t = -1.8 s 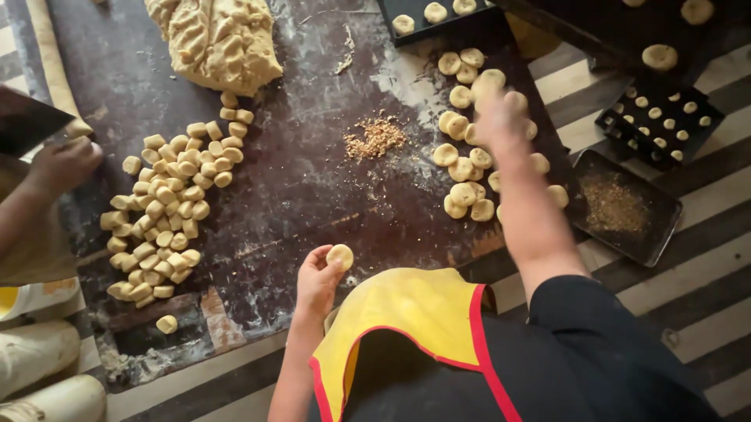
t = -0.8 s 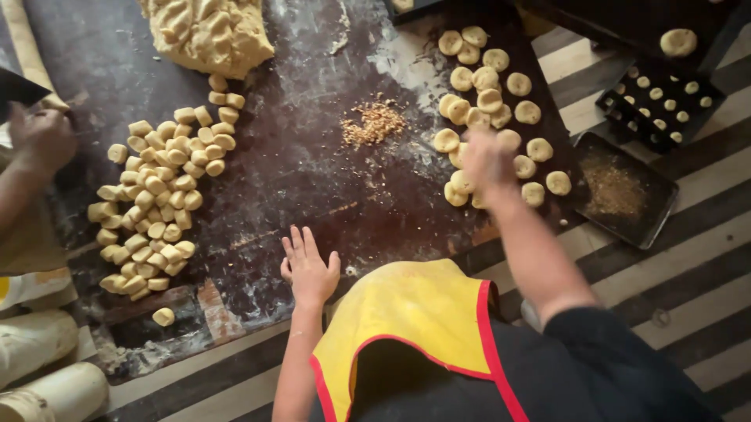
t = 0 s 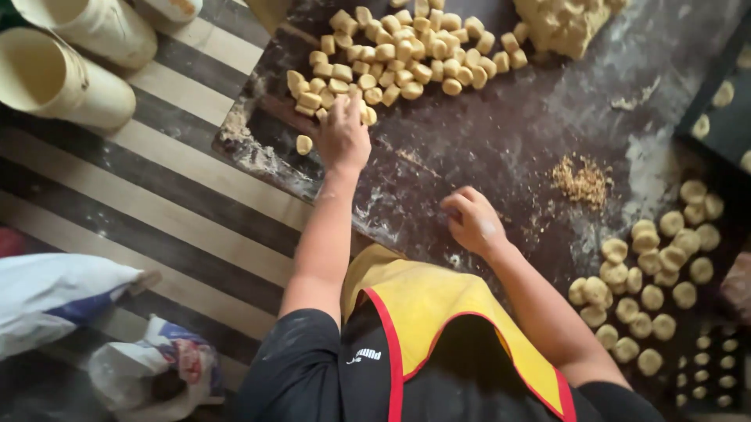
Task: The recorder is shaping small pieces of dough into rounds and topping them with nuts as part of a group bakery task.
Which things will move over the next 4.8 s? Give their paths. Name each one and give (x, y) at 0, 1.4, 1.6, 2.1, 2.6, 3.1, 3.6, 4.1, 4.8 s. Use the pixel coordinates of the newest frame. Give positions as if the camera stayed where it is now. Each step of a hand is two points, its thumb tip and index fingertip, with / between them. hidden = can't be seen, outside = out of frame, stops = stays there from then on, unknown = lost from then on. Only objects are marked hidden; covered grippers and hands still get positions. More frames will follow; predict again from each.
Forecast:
small dough piece: (367, 115) (439, 213) (443, 216) (540, 176) (463, 226) (517, 198) (445, 227) (451, 231) (459, 237)
small dough piece: hidden (485, 254) (495, 258) (576, 210) (501, 264) (485, 271) hidden hidden (488, 279)
left hand: (361, 126)/(359, 100) (437, 221)/(447, 210) (445, 225)/(449, 207) (545, 177)/(542, 170) (464, 235)/(467, 218) (518, 204)/(524, 190) (448, 230)/(447, 223) (477, 212)/(465, 168) (457, 241)/(457, 225)
right hand: (451, 214)/(445, 205) (488, 257)/(495, 243) (498, 263)/(506, 250) (586, 208)/(593, 204) (517, 261)/(523, 259) (492, 277)/(499, 262) (486, 269)/(501, 253) (479, 240)/(514, 222) (502, 285)/(513, 272)

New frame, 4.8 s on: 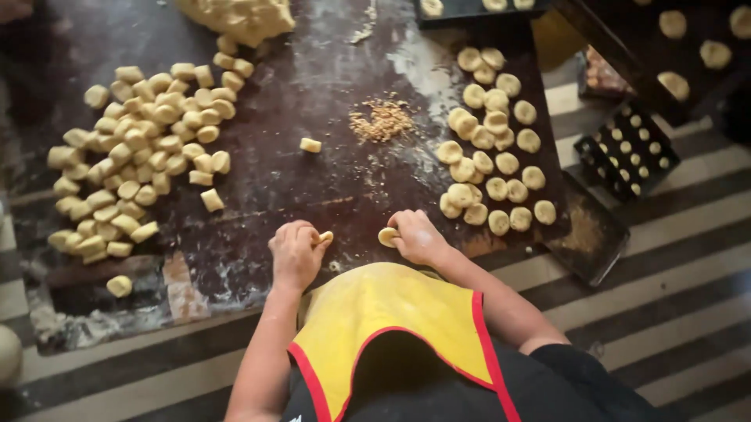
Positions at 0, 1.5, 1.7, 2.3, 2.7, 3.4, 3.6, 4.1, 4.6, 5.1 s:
small dough piece: (324, 238) (534, 56) (465, 97) stops
small dough piece: (388, 237) (472, 75) stops
small dough piece: (310, 145) (310, 145) (310, 145) (350, 172) (380, 191) (382, 185) (385, 229) stops
small dough piece: (201, 178) (201, 178) (201, 178) (201, 178) (308, 216) (341, 167) (319, 222) (319, 228) (319, 232) (326, 226)
left hand: (326, 241)/(314, 230) (343, 229)/(330, 210) (324, 227)/(309, 208) (255, 187)/(247, 175) (316, 225)/(304, 211) (346, 175)/(339, 163) (323, 229)/(318, 215) (329, 193)/(300, 171) (323, 192)/(303, 174) (324, 230)/(316, 221)
right hand: (391, 240)/(391, 222) (496, 92)/(495, 77) (442, 144)/(441, 144) (332, 156)/(318, 140) (370, 193)/(378, 178) (379, 181)/(385, 175) (383, 229)/(386, 220) (363, 202)/(369, 183) (369, 194)/(383, 170) (395, 222)/(401, 215)

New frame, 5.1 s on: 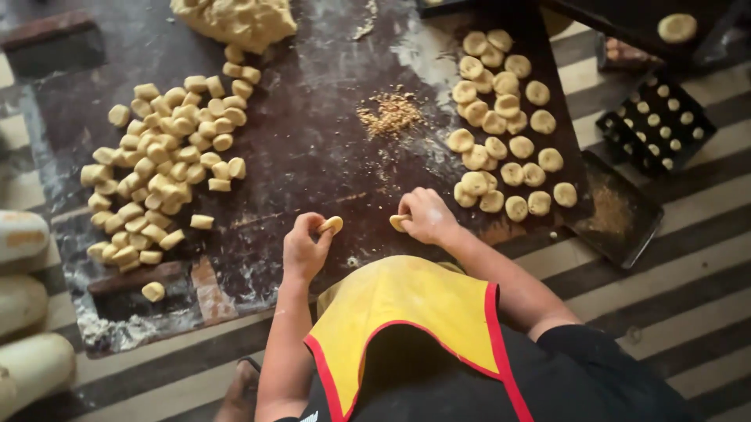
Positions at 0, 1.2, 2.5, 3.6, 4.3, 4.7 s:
small dough piece: (399, 222) (443, 92) stops
small dough piece: (202, 222) (202, 222) (269, 235) (328, 212) (358, 156) (324, 231)
small dough piece: (332, 225) (413, 153) (451, 114) stops
small dough piece: hidden hidden hidden (429, 191) (409, 143) (393, 221)
left hand: (331, 229)/(323, 220) (367, 231)/(354, 201) (274, 229)/(267, 218) (338, 214)/(330, 203) (363, 159)/(356, 147) (329, 236)/(323, 221)
right hand: (401, 217)/(406, 210) (420, 155)/(408, 145) (270, 198)/(255, 176) (423, 194)/(426, 184) (406, 144)/(409, 135) (393, 230)/(388, 217)

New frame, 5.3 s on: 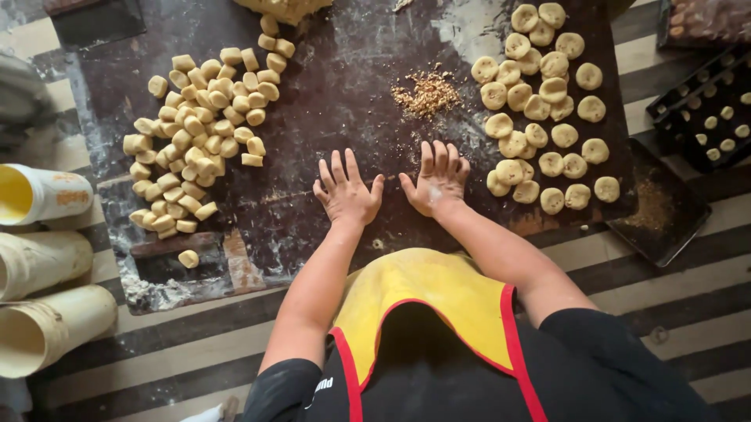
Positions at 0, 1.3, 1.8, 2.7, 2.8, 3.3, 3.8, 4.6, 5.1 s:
small dough piece: hidden (359, 219) (362, 214) (605, 53) (607, 53) hidden hidden hidden hidden
small dough piece: hidden (617, 125) (532, 122) stops
small dough piece: hidden hidden hidden hidden hidden (263, 145) (265, 142) (383, 201) (380, 204)
left hand: (380, 178)/(345, 151) (350, 213)/(351, 205) (358, 210)/(358, 201) (386, 228)/(378, 209) (384, 225)/(376, 207) (278, 154)/(248, 144) (281, 148)/(256, 135) (391, 209)/(389, 194) (382, 211)/(388, 196)
right hand: (403, 177)/(426, 140) (621, 133)/(625, 131) (428, 217)/(422, 199) (581, 83)/(578, 88) (534, 109)/(527, 119) (437, 209)/(429, 206) (440, 199)/(430, 194) (442, 200)/(432, 183) (453, 196)/(445, 184)

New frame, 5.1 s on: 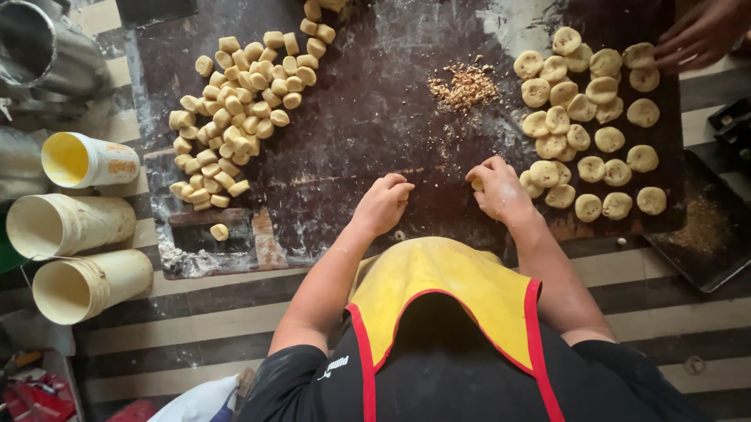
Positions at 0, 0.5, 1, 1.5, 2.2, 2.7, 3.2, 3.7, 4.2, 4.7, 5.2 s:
small dough piece: (404, 195) (426, 129) (416, 166) (410, 180) (402, 197) (400, 192) (389, 194) (403, 197) (536, 44) (585, 65) (585, 65)
small dough piece: (478, 183) (472, 142) (457, 173) (455, 185) (453, 200) (480, 224) (492, 165) (582, 5) stops
left hand: (405, 202)/(412, 187) (436, 120)/(433, 111) (423, 157)/(418, 135) (405, 166)/(386, 151) (401, 162)/(390, 145) (399, 193)/(390, 179) (385, 192)/(385, 184) (405, 197)/(405, 186) (413, 206)/(406, 183) (358, 182)/(352, 173) (278, 132)/(248, 126)
right hand: (478, 192)/(470, 179) (468, 137)/(474, 129) (453, 160)/(459, 154) (432, 190)/(443, 157) (433, 165)/(444, 145) (478, 224)/(479, 210) (503, 169)/(496, 156) (429, 187)/(419, 180) (543, 41)/(543, 35) (433, 183)/(426, 177) (327, 140)/(317, 135)

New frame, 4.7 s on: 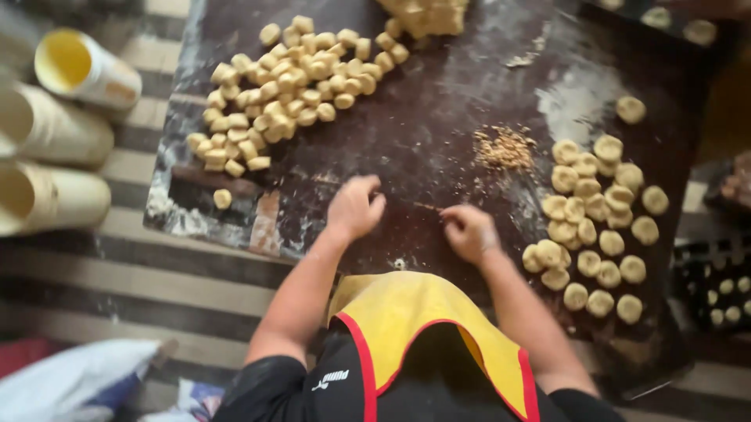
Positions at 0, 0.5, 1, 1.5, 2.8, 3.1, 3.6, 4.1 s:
small dough piece: hidden (299, 115) (294, 115) (315, 114) (495, 166) (450, 218) (434, 224) (417, 230)
small dough piece: hidden hidden (323, 94) (416, 230) (534, 180) (497, 239) (490, 242) (484, 244)
left hand: (381, 197)/(376, 185) (316, 119)/(289, 103) (303, 119)/(290, 111) (320, 112)/(309, 96) (496, 175)/(499, 159) (453, 224)/(454, 210) (454, 212)/(442, 177) (434, 193)/(437, 186)
right hand: (449, 221)/(445, 213) (368, 148)/(362, 139) (307, 115)/(303, 105) (408, 236)/(408, 225) (537, 181)/(548, 172) (504, 240)/(512, 225) (474, 221)/(502, 200) (519, 206)/(504, 199)

